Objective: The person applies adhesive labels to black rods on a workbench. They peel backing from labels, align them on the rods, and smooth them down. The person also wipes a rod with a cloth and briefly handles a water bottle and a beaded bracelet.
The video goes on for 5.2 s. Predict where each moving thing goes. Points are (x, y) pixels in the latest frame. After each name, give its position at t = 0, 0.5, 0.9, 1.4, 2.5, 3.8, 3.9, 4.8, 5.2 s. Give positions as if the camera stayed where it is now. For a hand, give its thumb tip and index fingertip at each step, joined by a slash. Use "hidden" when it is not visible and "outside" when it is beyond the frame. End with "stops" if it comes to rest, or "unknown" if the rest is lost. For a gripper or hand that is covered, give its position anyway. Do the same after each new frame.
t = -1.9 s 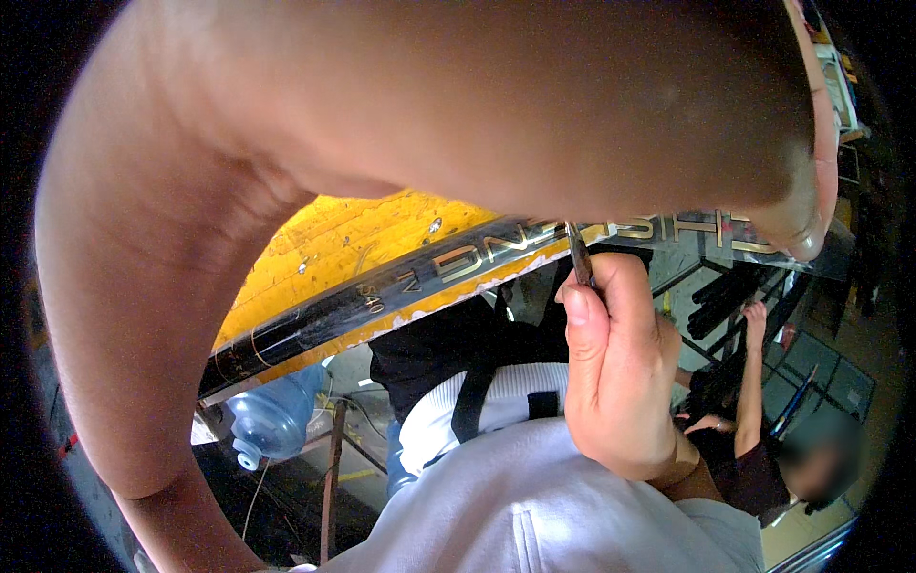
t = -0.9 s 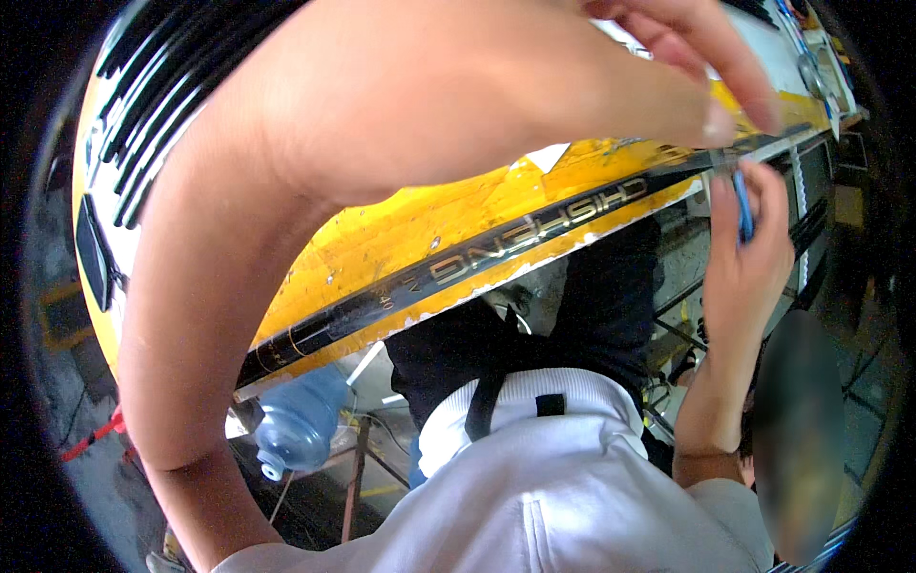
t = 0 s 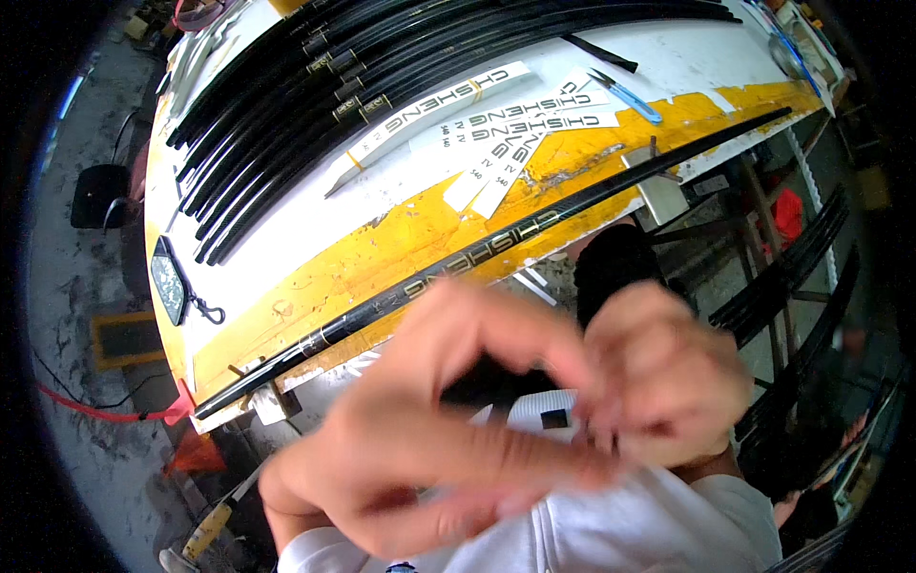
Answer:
black rod with gold CHISHENG lettering: (501, 241) (501, 241) (501, 241) (534, 275) (652, 320) (703, 362) (706, 365) (734, 391) (739, 384)
clear decal strip with CHISH letters: (601, 437) (598, 526) (644, 548) stops
left hand: (547, 538)/(584, 477) (568, 564)/(582, 560) (344, 383)/(311, 326) (359, 428)/(341, 405) (537, 494)/(530, 470) (612, 508)/(611, 430) (641, 485)/(646, 430) (678, 477)/(674, 447) (679, 483)/(667, 434)
right hand: (583, 432)/(606, 414) (591, 532)/(595, 529) (615, 299)/(572, 278) (653, 283)/(625, 236) (700, 349)/(675, 352) (693, 440)/(651, 412) (683, 450)/(650, 415) (698, 468)/(686, 421) (715, 457)/(695, 417)

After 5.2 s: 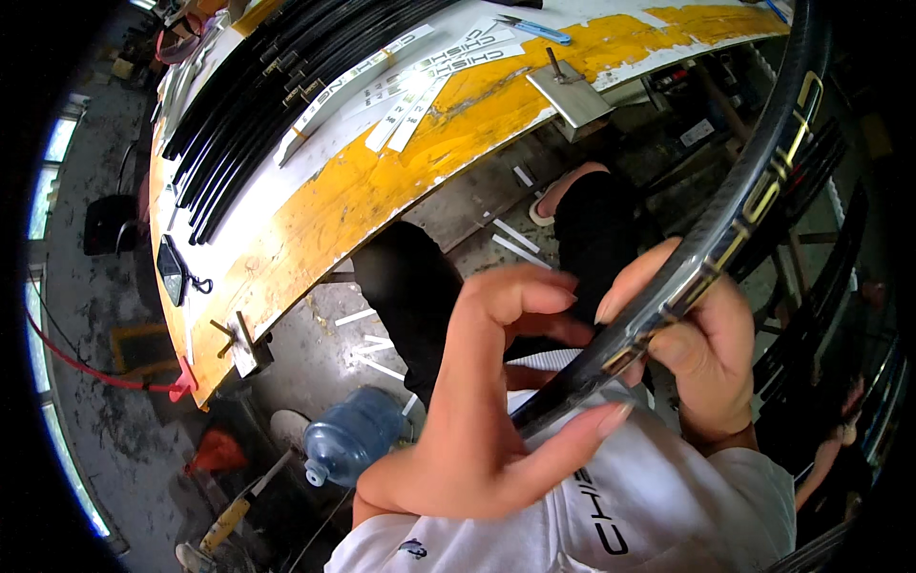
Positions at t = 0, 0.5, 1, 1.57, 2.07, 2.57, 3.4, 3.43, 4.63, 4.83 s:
black rod with gold CHISHENG lettering: (698, 266) (648, 177) (639, 309) (631, 351) (629, 353) (623, 359) (664, 234) (663, 236) (641, 232) (630, 213)
left hand: (614, 388)/(584, 315) (551, 419)/(538, 359) (548, 412)/(519, 324) (587, 388)/(558, 355) (589, 390)/(560, 361) (596, 394)/(559, 372) (548, 446)/(535, 415) (550, 447)/(536, 415) (544, 427)/(525, 408) (549, 417)/(531, 389)
right hand: (649, 336)/(622, 292) (751, 289)/(717, 163) (632, 352)/(612, 279) (618, 386)/(612, 320) (615, 392)/(615, 330) (615, 391)/(619, 323) (647, 249)/(616, 223) (645, 256)/(617, 224) (584, 254)/(601, 260) (536, 345)/(558, 320)

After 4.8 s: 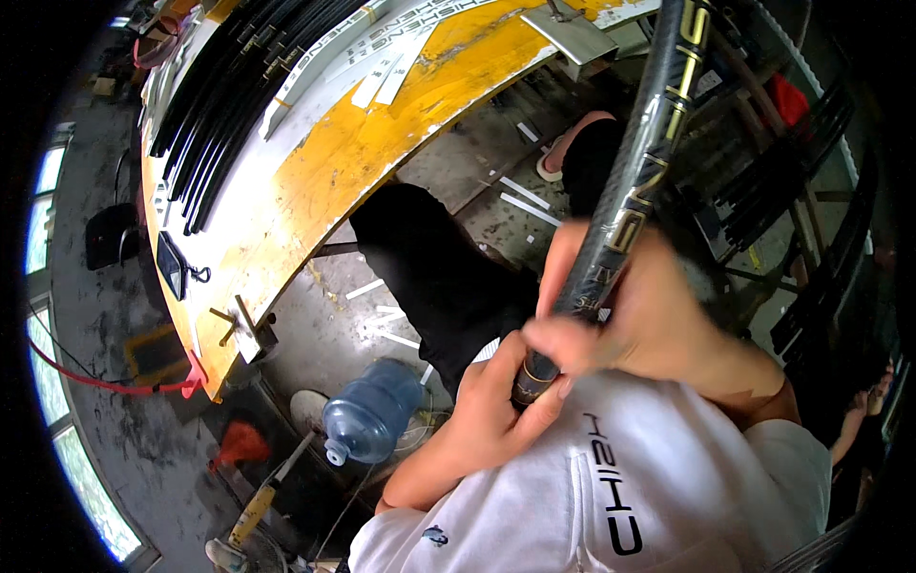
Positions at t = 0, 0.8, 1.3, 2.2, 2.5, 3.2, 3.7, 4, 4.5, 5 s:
black rod with gold CHISHENG lettering: (644, 150) (652, 138) (629, 156) (660, 179) (664, 208) (383, 172) (352, 174) (353, 180) (357, 184) (317, 198)
clear decal strip with CHISH letters: (613, 484) (613, 484) (613, 484) (613, 484) (613, 484) (613, 484) (613, 484) (613, 484) (569, 444) (502, 279)
left hand: (569, 386)/(548, 356) (561, 382)/(534, 366) (555, 394)/(531, 380) (564, 404)/(544, 375) (563, 412)/(535, 374) (263, 326)/(244, 301) (253, 302)/(237, 282) (255, 295)/(238, 274) (270, 294)/(245, 276) (322, 341)/(315, 302)
right hand: (549, 307)/(572, 276) (539, 321)/(577, 296) (581, 207)/(619, 187) (532, 375)/(560, 345) (713, 59)/(680, 79) (555, 14)/(563, 68) (497, 12)/(518, 65) (493, 55)/(488, 90) (417, 508)/(347, 473) (423, 286)/(424, 286)

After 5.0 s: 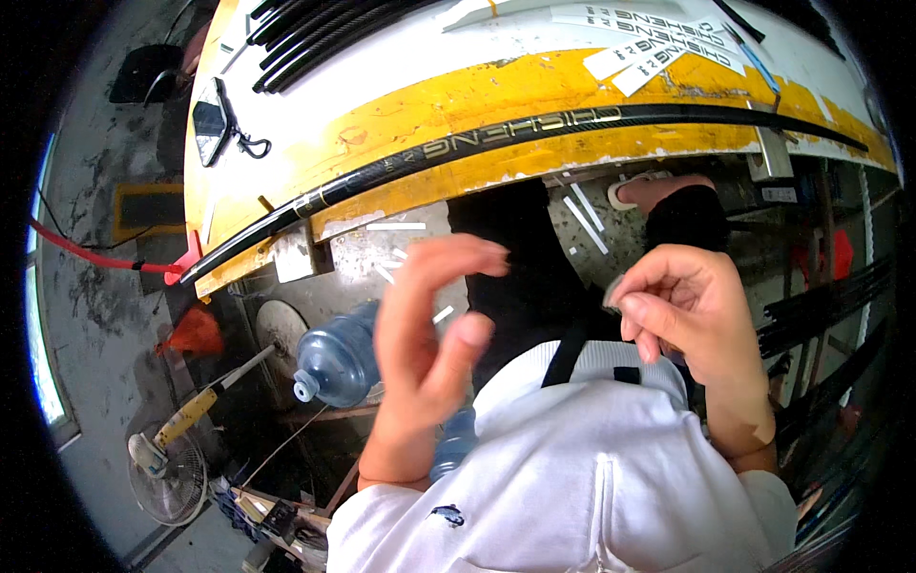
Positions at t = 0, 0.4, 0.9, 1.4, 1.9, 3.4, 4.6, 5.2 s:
clear decal strip with CHISH letters: (613, 304) (607, 325) (615, 315) (627, 335) (622, 296) (618, 262) (616, 217) (620, 240)
left hand: (483, 317)/(479, 259) (595, 347)/(581, 311) (561, 326)/(549, 320) (604, 365)/(605, 335) (576, 311)/(564, 301) (532, 268)/(514, 256) (523, 167)/(501, 166) (511, 172)/(462, 128)
right hand: (628, 307)/(621, 304) (629, 339)/(614, 323) (665, 331)/(659, 311) (620, 348)/(612, 316) (644, 257)/(654, 245) (663, 233)/(671, 216) (659, 144)/(668, 130) (651, 150)/(666, 134)

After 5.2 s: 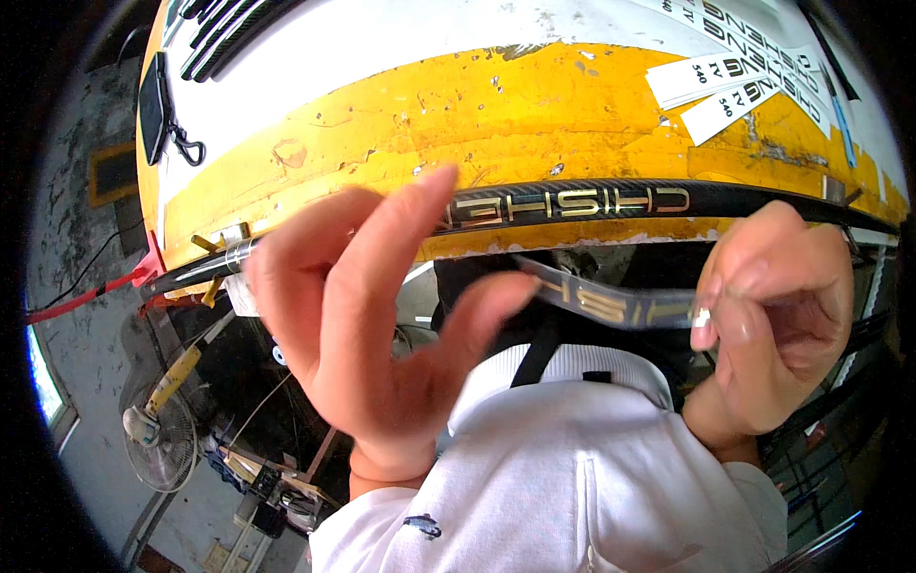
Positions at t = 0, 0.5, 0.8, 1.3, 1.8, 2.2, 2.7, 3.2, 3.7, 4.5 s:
clear decal strip with CHISH letters: (630, 305) (616, 342) (619, 334) (614, 234) (607, 207) (606, 206) (608, 208) (604, 208) stops
left hand: (506, 268)/(434, 196) (468, 345)/(381, 226) (537, 376)/(500, 312) (523, 236)/(491, 255) (528, 222)/(502, 239) (523, 221)/(502, 239) stops
right hand: (716, 303)/(747, 290) (709, 329)/(737, 307) (717, 325)/(742, 304) (694, 244)/(747, 202) (674, 214)/(710, 176) (673, 213)/(710, 165) (676, 228)/(717, 177) (674, 237)/(714, 181) (675, 243)/(711, 184) (678, 248)/(710, 182)

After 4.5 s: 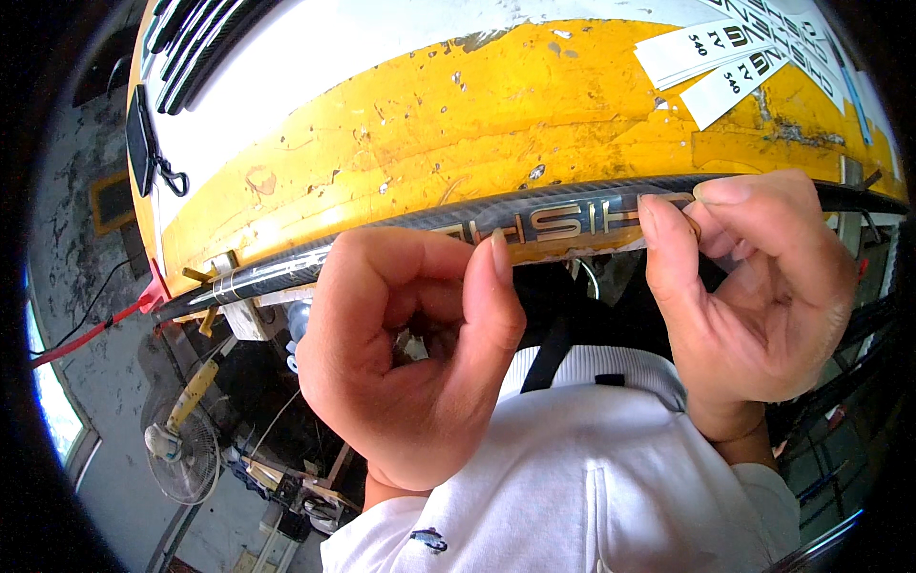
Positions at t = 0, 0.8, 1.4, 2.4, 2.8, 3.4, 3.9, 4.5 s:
left hand: (495, 232)/(469, 269) (493, 229)/(466, 273) (498, 254)/(459, 271) (484, 245)/(451, 269) (482, 241)/(453, 271) (479, 246)/(451, 271) (408, 257)/(397, 271) (316, 258)/(329, 221)
right hand: (684, 249)/(716, 175) (688, 254)/(715, 174) (687, 259)/(706, 176) (610, 287)/(566, 209) (605, 290)/(586, 201) (689, 270)/(752, 180) (656, 267)/(695, 172) (516, 323)/(423, 276)

